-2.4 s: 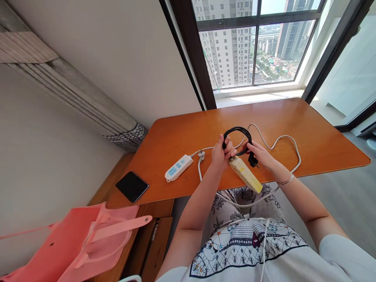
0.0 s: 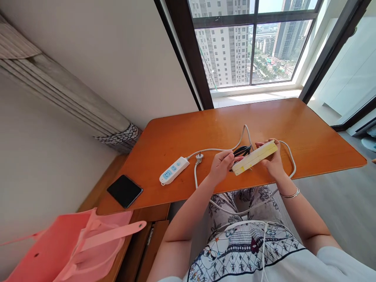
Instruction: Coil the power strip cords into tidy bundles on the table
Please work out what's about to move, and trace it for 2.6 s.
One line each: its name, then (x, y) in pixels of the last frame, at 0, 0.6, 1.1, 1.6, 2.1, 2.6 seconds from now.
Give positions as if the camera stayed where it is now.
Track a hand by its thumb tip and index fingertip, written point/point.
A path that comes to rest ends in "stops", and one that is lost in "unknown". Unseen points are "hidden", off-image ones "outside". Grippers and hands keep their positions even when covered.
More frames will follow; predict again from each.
yellowish power strip with black cord: (254, 157) (248, 151) (252, 154) (250, 151) (247, 145) (251, 143)
left hand: (237, 153)/(227, 164) (223, 140)/(224, 155) (249, 166)/(241, 156) (248, 160)/(237, 154) (250, 159)/(234, 153) (241, 154)/(235, 153)
right hand: (262, 161)/(268, 140) (257, 143)/(245, 147) (251, 141)/(246, 146) (253, 144)/(245, 147) (251, 156)/(247, 152) (252, 153)/(248, 149)

